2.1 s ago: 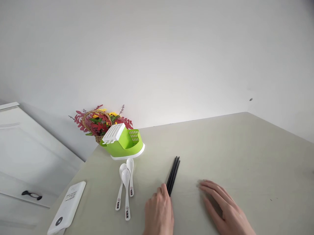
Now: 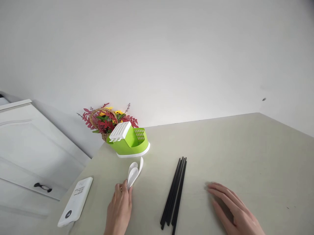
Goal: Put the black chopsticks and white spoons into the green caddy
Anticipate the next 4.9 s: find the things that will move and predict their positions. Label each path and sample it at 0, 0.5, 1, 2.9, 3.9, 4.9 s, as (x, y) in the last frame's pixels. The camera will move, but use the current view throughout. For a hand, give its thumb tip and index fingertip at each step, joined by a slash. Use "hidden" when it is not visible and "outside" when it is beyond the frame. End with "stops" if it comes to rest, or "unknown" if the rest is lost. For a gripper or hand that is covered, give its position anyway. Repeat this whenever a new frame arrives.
bunch of white spoons: (133, 175) (136, 172) (143, 173) hidden (205, 174) (206, 176)
left hand: (128, 188)/(129, 186) (130, 187)/(133, 184) (135, 182)/(138, 182) unknown
right hand: (213, 203)/(207, 189) (214, 200)/(207, 189) (213, 201)/(207, 189) (223, 194)/(227, 173) (224, 194)/(230, 172) (224, 193)/(223, 173)

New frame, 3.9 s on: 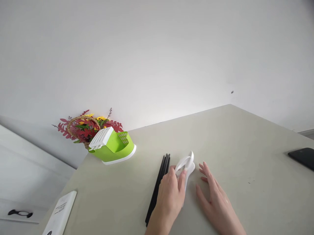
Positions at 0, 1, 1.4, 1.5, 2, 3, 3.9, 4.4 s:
green utensil caddy: (113, 146) (113, 146) (113, 146) (113, 146) (113, 146) (137, 140) (176, 135) (176, 135)
bunch of white spoons: (184, 169) (187, 171) (187, 172) (187, 172) (184, 181) stops
left hand: (183, 171)/(182, 175) (174, 185)/(177, 175) (175, 186)/(180, 178) (176, 186)/(180, 178) (173, 178)/(167, 166) (135, 139)/(134, 134) (157, 140)/(159, 135) (156, 158)/(153, 164)
right hand: (200, 184)/(204, 164) (200, 184)/(199, 166) (200, 184)/(199, 166) (200, 184)/(199, 166) (201, 184)/(200, 167) (201, 185)/(202, 169) stops

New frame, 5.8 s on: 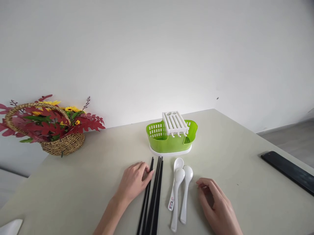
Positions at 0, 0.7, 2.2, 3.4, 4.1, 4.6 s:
pair of black chopsticks: (146, 195) (118, 172) (112, 167) (134, 143) (148, 140) (150, 125)
left hand: (151, 171)/(147, 175) (134, 162)/(133, 163) (111, 159)/(118, 171) (137, 162)/(140, 174) (143, 162)/(149, 168) (144, 161)/(147, 159)
right hand: (201, 189)/(198, 188) (201, 192)/(198, 187) (201, 193)/(197, 188) (124, 123)/(143, 136) (149, 108)/(155, 122) (161, 98)/(166, 112)

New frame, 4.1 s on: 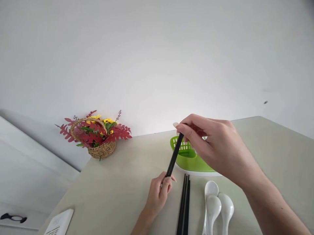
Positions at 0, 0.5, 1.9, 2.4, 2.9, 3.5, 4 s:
pair of black chopsticks: (175, 155) (178, 146) (179, 150) (182, 150) (185, 124) (185, 136) (186, 131)
left hand: (169, 176)/(175, 183) (170, 176)/(172, 172) (168, 176)/(174, 186) (167, 174)/(171, 189) (163, 173)/(170, 179) (169, 179)/(174, 186) (186, 200)/(181, 200)
right hand: (177, 126)/(183, 141) (190, 114)/(196, 129) (185, 118)/(189, 131) (189, 122)/(193, 133) (191, 94)/(195, 105) (182, 119)/(184, 118) (208, 181)/(201, 176)

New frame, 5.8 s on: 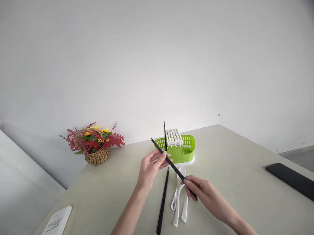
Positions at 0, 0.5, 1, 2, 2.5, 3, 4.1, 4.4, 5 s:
pair of black chopsticks: (174, 167) (171, 162) (171, 158) (163, 137) stops
pair of black chopsticks: (163, 201) (163, 201) (163, 201) (163, 201) (163, 201) (163, 201) (153, 201) (157, 173) (151, 157)
left hand: (168, 154)/(166, 154) (166, 151)/(165, 150) (166, 147)/(165, 147) (166, 131)/(164, 133) (167, 128)/(167, 129) (164, 128)/(164, 129) (154, 185)/(155, 186) (151, 179)/(153, 182) (151, 156)/(151, 155)
right hand: (186, 180)/(186, 193) (191, 179)/(190, 193) (195, 175)/(190, 185) unknown

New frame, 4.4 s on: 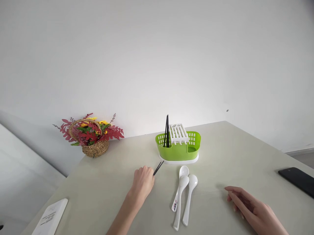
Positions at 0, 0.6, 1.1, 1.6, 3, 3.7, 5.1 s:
pair of black chopsticks: (156, 170) (152, 154) (153, 155) (160, 156) (190, 177) (178, 170) (160, 130)
left hand: (150, 176)/(152, 179) (151, 153)/(152, 151) (154, 155)/(155, 153) (161, 157)/(162, 155) (182, 166)/(181, 166) (167, 158)/(169, 161) (164, 127)/(162, 128)
right hand: (231, 196)/(226, 191) (230, 196)/(226, 192) (230, 196)/(227, 192) (230, 196)/(226, 191) (215, 197)/(217, 214) (213, 199)/(214, 211) (213, 199)/(213, 209)

